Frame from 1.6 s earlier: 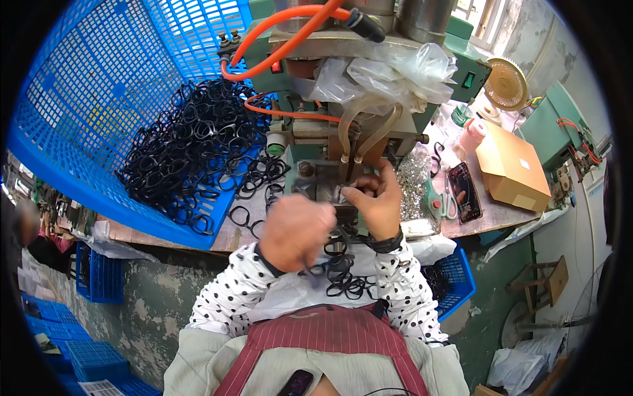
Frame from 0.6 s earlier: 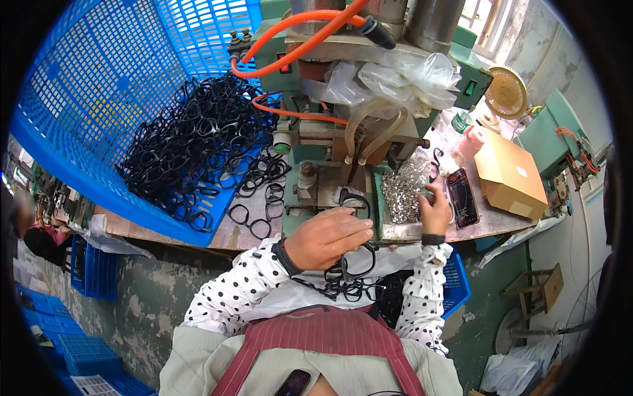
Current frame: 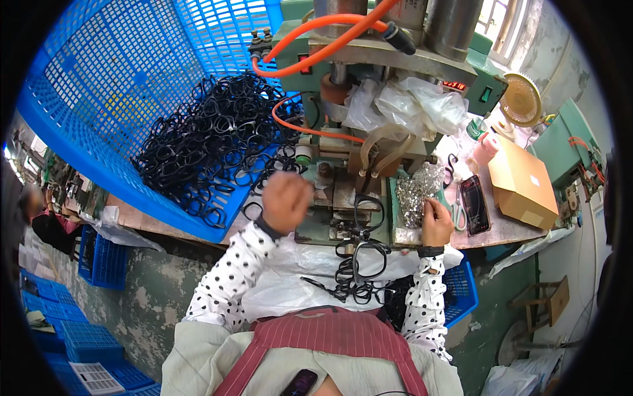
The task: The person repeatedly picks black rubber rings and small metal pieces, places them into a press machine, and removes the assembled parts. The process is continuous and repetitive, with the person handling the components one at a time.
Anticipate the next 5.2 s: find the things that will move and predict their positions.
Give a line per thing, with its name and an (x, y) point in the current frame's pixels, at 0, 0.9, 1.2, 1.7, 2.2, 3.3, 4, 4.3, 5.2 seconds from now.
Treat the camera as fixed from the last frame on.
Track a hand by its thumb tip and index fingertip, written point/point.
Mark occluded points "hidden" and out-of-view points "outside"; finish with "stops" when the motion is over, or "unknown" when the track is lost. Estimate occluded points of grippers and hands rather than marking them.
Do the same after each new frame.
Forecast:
black eyeglass frame: hidden (331, 210) (367, 228) (371, 238) (370, 236) (369, 236) hidden hidden hidden
black eyeglass frame: hidden hidden hidden hidden hidden (305, 193) (366, 243) (370, 238) (369, 237)
left hand: (311, 189)/(308, 184) (335, 218)/(347, 206) (370, 248)/(380, 230) (359, 251)/(384, 241) (362, 258)/(382, 241) (313, 211)/(328, 200) (359, 253)/(384, 247) (358, 249)/(387, 239) (268, 181)/(264, 179)
right hand: (427, 203)/(428, 199) (395, 200)/(396, 188) (370, 202)/(387, 181) (414, 187)/(428, 173) (423, 202)/(425, 202) (394, 198)/(394, 190) (371, 189)/(391, 168) (421, 206)/(429, 198) (430, 202)/(433, 201)

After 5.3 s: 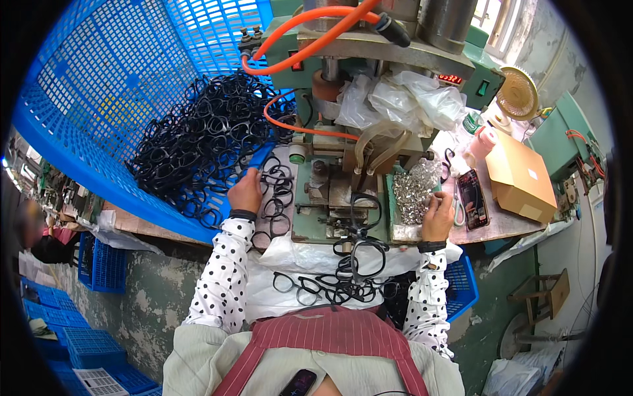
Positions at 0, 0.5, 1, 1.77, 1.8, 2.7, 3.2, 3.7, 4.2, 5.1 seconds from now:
black eyeglass frame: (263, 174) (275, 174) (347, 222) (368, 233) (368, 233) (368, 233) (364, 231) hidden hidden hidden
black eyeglass frame: hidden hidden hidden hidden hidden (277, 169) (298, 187) (369, 234) stops
black eyeglass frame: hidden hidden (252, 229) (252, 229) (252, 229) (252, 229) (252, 229) (252, 229) (252, 229) (244, 199)
left hand: (260, 175)/(255, 174) (271, 175)/(267, 162) (342, 239)/(359, 229) (354, 260)/(371, 239) (344, 256)/(354, 233) (281, 170)/(281, 169) (297, 193)/(298, 179) (358, 242)/(379, 235) (342, 247)/(357, 236) (238, 193)/(239, 189)
right hand: (432, 197)/(435, 195) (395, 195)/(397, 184) (360, 186)/(382, 162) (428, 202)/(428, 198) (428, 203)/(429, 198) (410, 190)/(410, 187) (363, 193)/(382, 171) (421, 194)/(431, 184) (426, 196)/(429, 195) (405, 193)/(407, 182)

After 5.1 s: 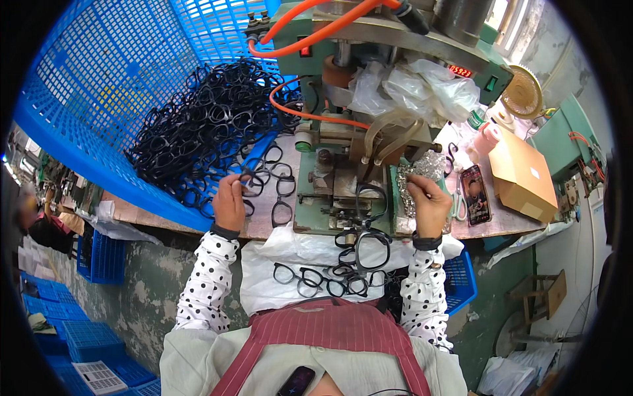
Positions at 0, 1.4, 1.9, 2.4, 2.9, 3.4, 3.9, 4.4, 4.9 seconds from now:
black eyeglass frame: (245, 188) (373, 229) (369, 226) (370, 227) (370, 227) (370, 227) hidden hidden hidden
black eyeglass frame: hidden (272, 174) (272, 174) (271, 170) (255, 162) (321, 201) (370, 229) stops
left hand: (239, 182)/(240, 178) (362, 236)/(385, 230) (362, 236)/(383, 227) (266, 165)/(257, 167) (254, 156)/(245, 139) (329, 207)/(335, 194) (361, 236)/(381, 230) (362, 233)/(383, 226) (283, 188)/(272, 195)
right hand: (410, 186)/(411, 175) (405, 174)/(420, 160) (425, 196)/(428, 193) (429, 194)/(432, 194) (420, 186)/(419, 185) (376, 185)/(386, 168) (402, 177)/(418, 159) (423, 191)/(426, 190) (431, 189)/(431, 185)

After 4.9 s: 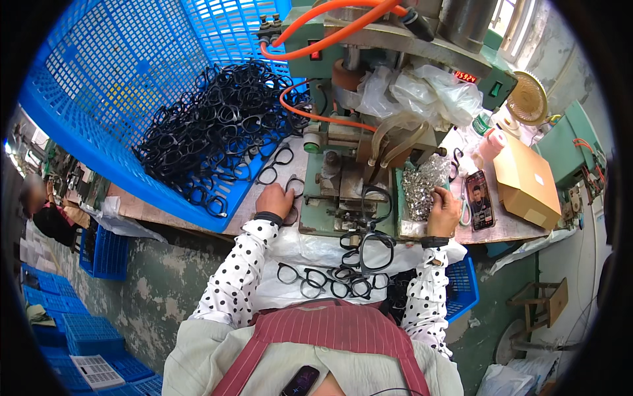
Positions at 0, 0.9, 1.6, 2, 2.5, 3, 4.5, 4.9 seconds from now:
black eyeglass frame: (376, 229) (378, 245) hidden hidden hidden hidden hidden hidden
black eyeglass frame: (292, 200) (376, 213) (378, 230) (378, 228) (377, 230) (377, 230) hidden hidden
left hand: (290, 189)/(279, 196) (374, 233)/(390, 215) (370, 242)/(394, 233) (370, 251)/(391, 237) (252, 123)/(244, 117) (270, 170)/(270, 160) (373, 241)/(390, 227) (247, 140)/(241, 140)
right hand: (435, 193)/(436, 190) (382, 192)/(397, 173) (429, 187)/(440, 178) (426, 197)/(428, 194) (437, 199)/(439, 197) (432, 195)/(433, 191) (428, 198)/(431, 196) (434, 195)/(436, 193)

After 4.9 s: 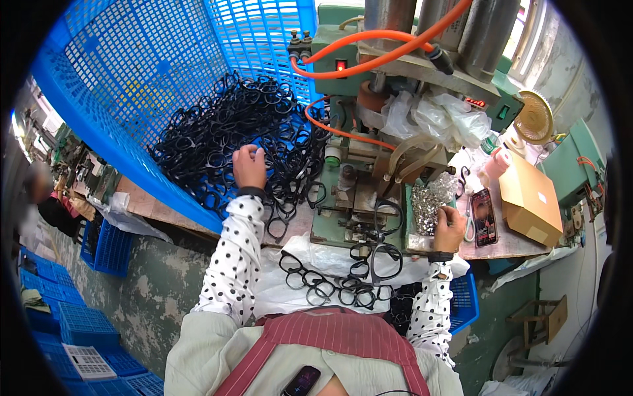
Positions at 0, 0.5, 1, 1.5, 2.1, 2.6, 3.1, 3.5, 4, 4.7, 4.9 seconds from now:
black eyeglass frame: (386, 241) (386, 241) (385, 255) hidden hidden hidden hidden hidden hidden hidden hidden
black eyeglass frame: (255, 154) (259, 154) (379, 231) (376, 247) (386, 242) (384, 242) (384, 242) (385, 251) hidden hidden hidden
black eyeglass frame: hidden hidden hidden hidden hidden (258, 148) (273, 155) (381, 229) (379, 253) (382, 242) (382, 242)
left hand: (263, 149)/(257, 149) (270, 153)/(268, 155) (379, 247)/(398, 236) (375, 259)/(398, 251) (379, 252)/(402, 246) (273, 150)/(264, 151) (280, 161)/(277, 156) (381, 243)/(398, 228) (380, 263)/(399, 254) (375, 248)/(399, 242) (375, 249)/(402, 242)
right hand: (440, 211)/(442, 209) (436, 211)/(439, 205) (394, 206)/(402, 191) (385, 196)/(408, 175) (435, 221)/(439, 219) (443, 214)/(444, 210) (430, 213)/(432, 207) (395, 210)/(402, 192) (384, 195)/(406, 176) (423, 197)/(438, 182) (442, 218)/(449, 212)

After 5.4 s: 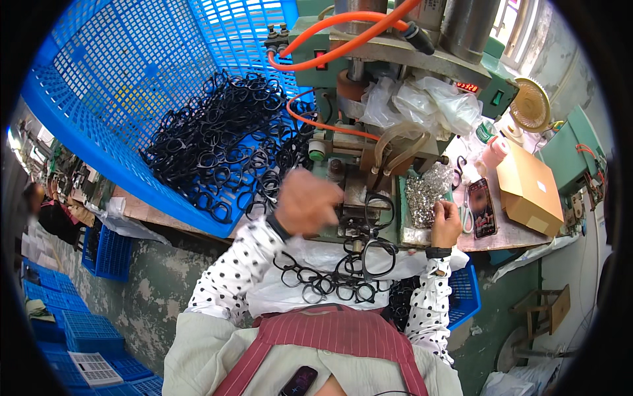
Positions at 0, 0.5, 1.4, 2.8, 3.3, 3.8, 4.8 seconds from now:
black eyeglass frame: hidden (269, 148) (370, 236) (378, 235) (378, 235) (375, 231) (369, 260)
black eyeglass frame: hidden hidden hidden (256, 157) (307, 184) (341, 206) (331, 148)
left hand: (334, 216)/(340, 196) (271, 159)/(275, 148) (378, 259)/(391, 242) (264, 169)/(265, 164) (299, 180)/(302, 171) (337, 203)/(335, 196) (321, 151)/(318, 147)
right hand: (438, 203)/(440, 205) (441, 204)/(442, 203) (377, 189)/(397, 169) (438, 202)/(441, 196) (429, 198)/(432, 194) (380, 192)/(390, 177) (431, 197)/(432, 196)

